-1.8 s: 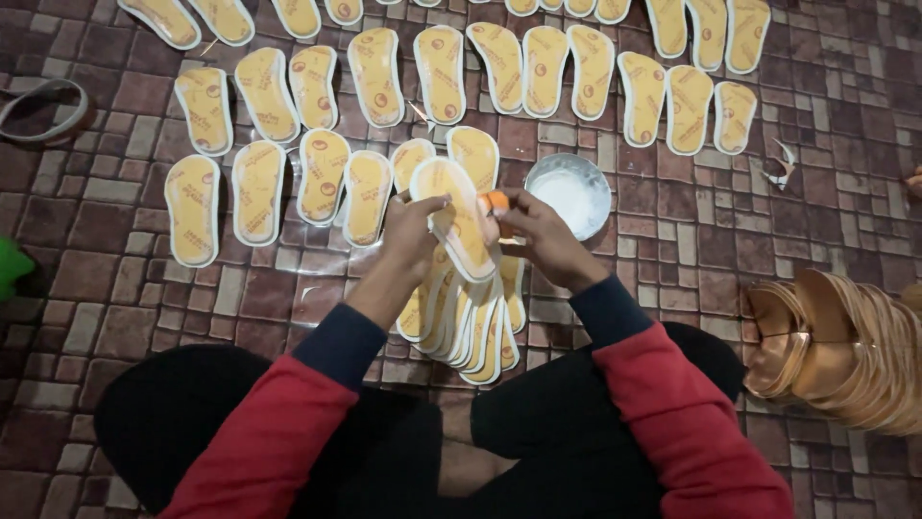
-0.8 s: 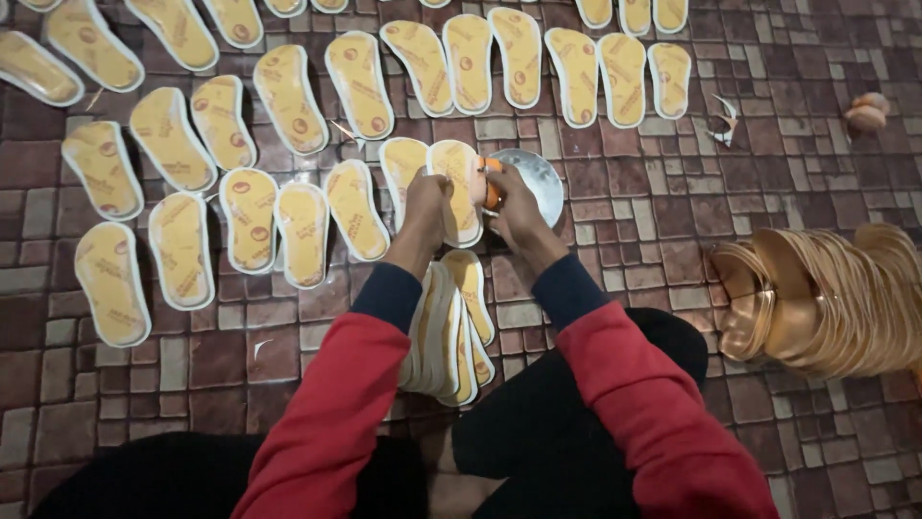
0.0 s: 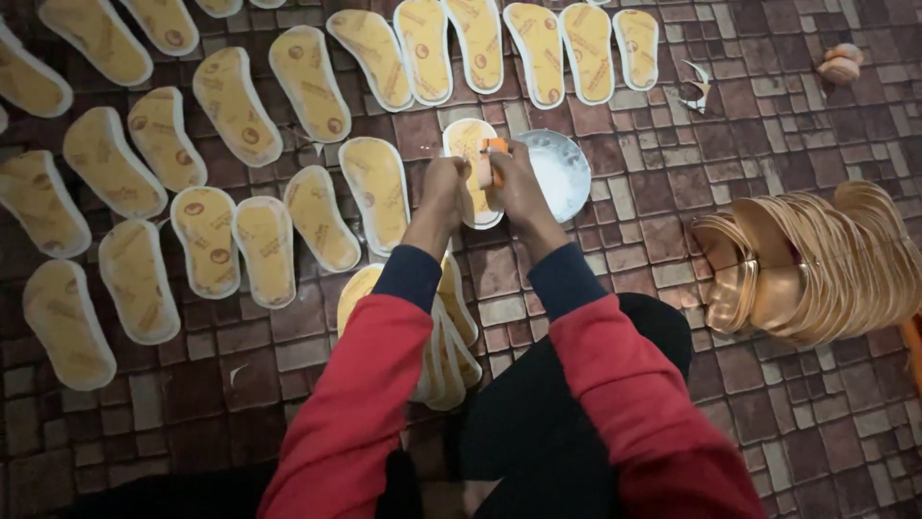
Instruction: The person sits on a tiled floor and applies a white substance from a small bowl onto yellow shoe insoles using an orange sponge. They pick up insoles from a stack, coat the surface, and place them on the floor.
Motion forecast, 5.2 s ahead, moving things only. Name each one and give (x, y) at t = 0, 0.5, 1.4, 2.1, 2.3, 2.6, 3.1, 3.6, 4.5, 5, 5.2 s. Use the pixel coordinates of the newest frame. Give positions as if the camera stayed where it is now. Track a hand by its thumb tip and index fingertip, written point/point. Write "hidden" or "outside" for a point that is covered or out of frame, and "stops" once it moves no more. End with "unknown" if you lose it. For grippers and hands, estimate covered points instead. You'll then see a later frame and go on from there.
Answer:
orange sponge: (494, 159) (486, 159) (490, 176) (526, 229) (560, 202) (565, 183) (542, 184) (591, 179) (490, 230) (468, 291) (475, 270)
yellow insole with white rim: (473, 173) (461, 168) (439, 187) stops
yellow insole with white rim: hidden hidden hidden (369, 313) (420, 294) (441, 304) (435, 287) (446, 262) (446, 243) (434, 233) (434, 232)
left hand: (471, 166)/(470, 163) (453, 167)/(453, 166) (447, 212)/(428, 199) (409, 324)/(363, 312) (449, 292)/(413, 286) (456, 267)/(424, 271) (447, 265)/(409, 238) (444, 261)/(438, 238) (445, 256)/(431, 222) (429, 249)/(416, 214) (430, 247)/(414, 211)
right hand: (485, 153)/(491, 140) (484, 153)/(500, 146) (482, 177)/(496, 162) (514, 244)/(524, 220) (549, 212)/(555, 191) (554, 198)/(558, 172) (537, 194)/(539, 174) (580, 194)/(586, 172) (473, 248)/(484, 213) (464, 311)/(453, 279) (469, 288)/(461, 257)

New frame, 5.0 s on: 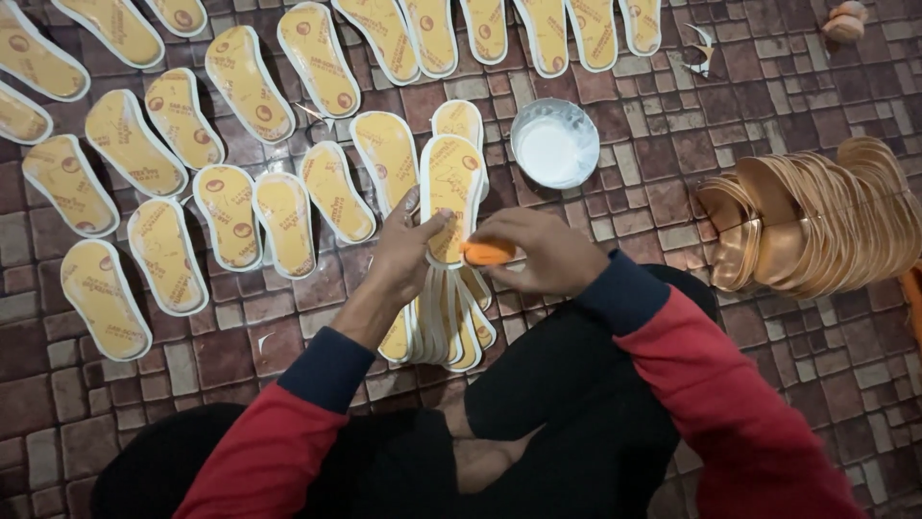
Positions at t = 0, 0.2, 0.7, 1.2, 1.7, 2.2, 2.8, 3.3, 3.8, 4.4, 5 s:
orange sponge: (487, 252) (493, 232) (493, 230) (493, 230) (492, 229) (498, 206) (506, 186) (478, 190) (480, 190) (487, 196) (480, 220)
yellow insole with white rim: (451, 200) (451, 198) (453, 201) (455, 202) (454, 202) (456, 203) (454, 205) (462, 247) (458, 238) (413, 186) (400, 170)
left hand: (447, 215)/(433, 183) (448, 212)/(431, 180) (452, 216)/(433, 182) (452, 218)/(433, 184) (454, 217)/(435, 184) (450, 218)/(433, 188) (454, 213)/(426, 177) (472, 231)/(462, 197) (461, 217)/(452, 193) (449, 209)/(429, 191) (438, 199)/(428, 183)
right hand: (484, 271)/(472, 241) (488, 249)/(480, 220) (486, 246)/(483, 215) (485, 246)/(480, 216) (486, 248)/(481, 215) (488, 220)/(485, 190) (490, 205)/(499, 167) (476, 210)/(471, 172) (485, 210)/(474, 175) (483, 211)/(480, 177) (469, 228)/(467, 202)

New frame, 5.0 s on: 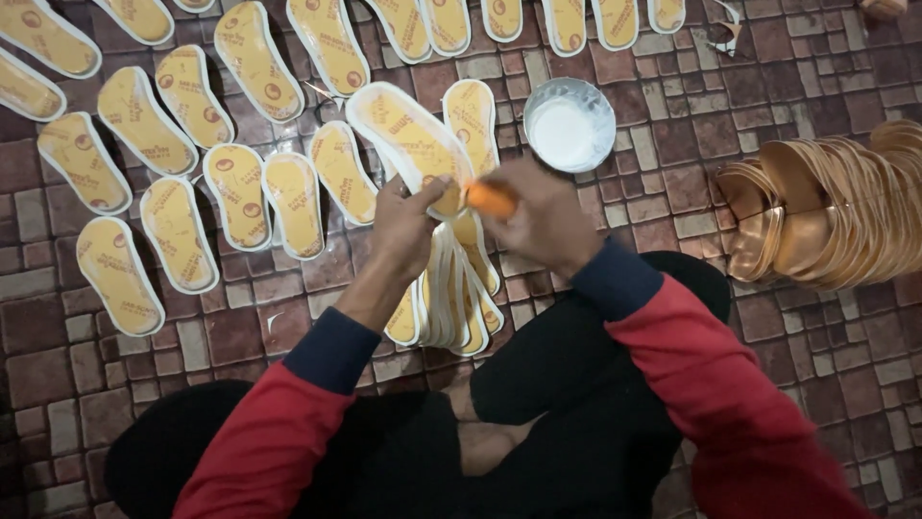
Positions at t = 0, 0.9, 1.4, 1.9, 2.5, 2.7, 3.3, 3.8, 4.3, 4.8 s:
orange sponge: (490, 200) (455, 167) (474, 183) (470, 196) (672, 74) (670, 97) (580, 122) (618, 133) (604, 81) (546, 127)
small metal bowl: (569, 124) (569, 124) (569, 124) (569, 124) (569, 124) (569, 124) (569, 124) (569, 124) (574, 128) (553, 174)
yellow insole with white rim: (409, 148) (461, 223) (440, 196) (433, 184) (657, 73) (655, 104) (643, 121) stops
yellow insole with white rim: hidden hidden hidden hidden (403, 287) (407, 287) (440, 225) (456, 187) (465, 182) (456, 174)
left hand: (447, 179)/(437, 163) (473, 198)/(466, 162) (434, 174)/(418, 151) (431, 168)/(418, 150) (435, 267)/(389, 269) (435, 289)/(404, 290) (460, 195)/(426, 189) (462, 201)/(437, 163) (464, 202)/(436, 164) (454, 199)/(437, 155)
right hand: (478, 209)/(477, 182) (459, 185)/(446, 146) (482, 198)/(463, 171) (459, 239)/(459, 180) (636, 103)/(682, 62) (634, 118)/(681, 88) (579, 136)/(580, 109) (612, 144)/(612, 123) (600, 90)/(604, 73) (539, 145)/(547, 117)

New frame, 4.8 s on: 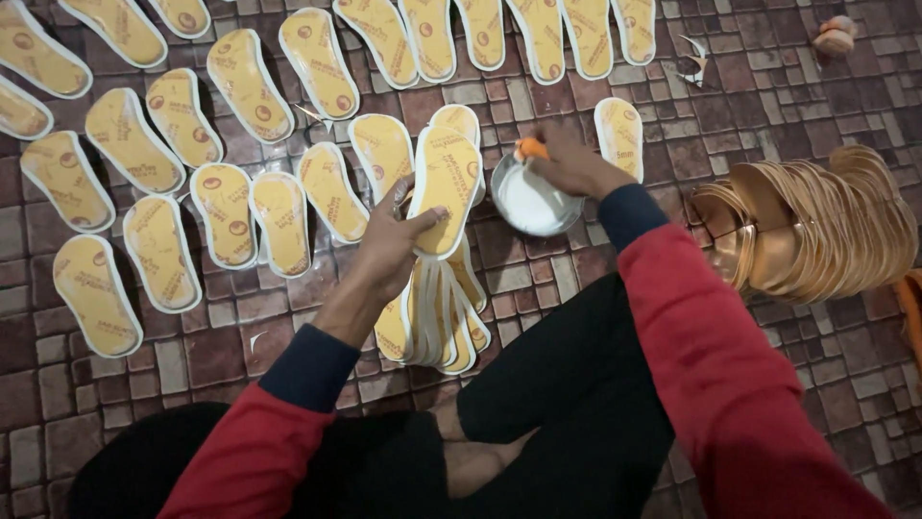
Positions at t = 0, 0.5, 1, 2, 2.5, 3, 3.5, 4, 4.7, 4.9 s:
orange sponge: (530, 150) (505, 159) (471, 231) (462, 165) (466, 186) (458, 203) (533, 199) (572, 199) (477, 179) (460, 186)
small metal bowl: (537, 193) (528, 214) stops
yellow insole with white rim: (444, 192) (439, 184) (436, 179) (435, 220) (386, 186) (392, 163) (425, 190) (414, 218) (451, 247) (453, 251)
left hand: (442, 216)/(426, 175) (436, 211)/(423, 166) (432, 209)/(419, 163) (436, 197)/(419, 162) (414, 192)/(395, 174) (423, 199)/(404, 183) (419, 192)/(393, 161) (414, 189)/(402, 185) (466, 236)/(461, 198) (464, 236)/(459, 198)
right hand: (524, 166)/(531, 141) (499, 176)/(506, 138) (466, 251)/(456, 214) (470, 185)/(457, 150) (467, 198)/(465, 169) (459, 220)/(443, 194) (535, 213)/(528, 191) (575, 206)/(568, 190) (488, 193)/(467, 166) (474, 205)/(452, 176)

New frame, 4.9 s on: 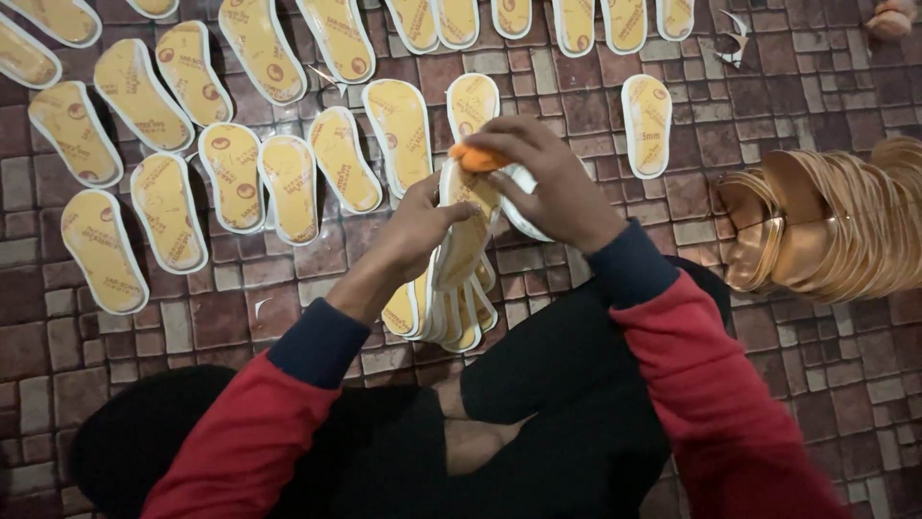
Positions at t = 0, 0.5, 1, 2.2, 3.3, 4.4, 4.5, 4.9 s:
orange sponge: (475, 156) (490, 148) (478, 192) (557, 73) (582, 174) (511, 150) (492, 187) (505, 153)
yellow insole with white rim: (464, 223) (466, 217) (426, 183) (539, 85) stops
yellow insole with white rim: hidden hidden (400, 274) (408, 273) (434, 169) (457, 170) (452, 163) (439, 147)
left hand: (476, 210)/(474, 169) (475, 209)/(475, 172) (414, 155)/(404, 133) (440, 265)/(397, 281) (445, 175)/(399, 135) (458, 176)/(440, 144) (452, 173)/(426, 138) (451, 188)/(413, 130)
right hand: (488, 177)/(467, 143) (503, 167)/(481, 139) (488, 210)/(467, 183) (562, 72)/(552, 68) (585, 183)/(583, 164) (496, 168)/(503, 133) (487, 206)/(477, 175) (494, 176)/(500, 131)

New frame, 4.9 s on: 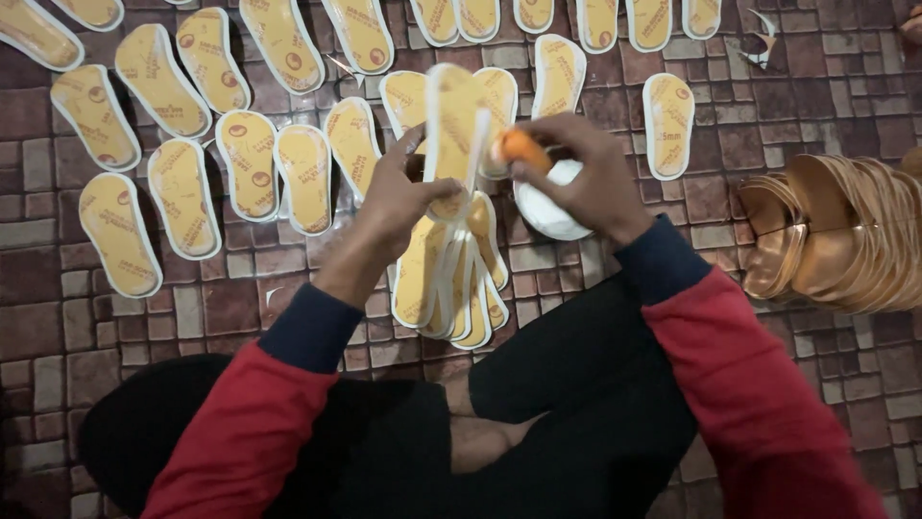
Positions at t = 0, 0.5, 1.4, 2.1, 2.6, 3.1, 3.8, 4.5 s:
orange sponge: (521, 150) (481, 143) (490, 155) (494, 157) (530, 113) (509, 134) (506, 122) (485, 200)
yellow insole with white rim: (455, 141) (476, 212) (423, 145) (423, 138) (417, 128) (444, 158) (464, 194) (452, 167)
left hand: (465, 183)/(429, 124) (484, 176)/(467, 147) (453, 169)/(436, 137) (447, 160)/(431, 130) (448, 170)/(417, 121) (442, 143)/(429, 136) (465, 171)/(458, 136) (429, 142)/(412, 120)
right hand: (510, 173)/(517, 127) (480, 166)/(475, 123) (493, 172)/(493, 140) (495, 176)/(484, 141) (530, 127)/(526, 106) (504, 150)/(504, 114) (509, 139)/(503, 102) (494, 208)/(475, 183)

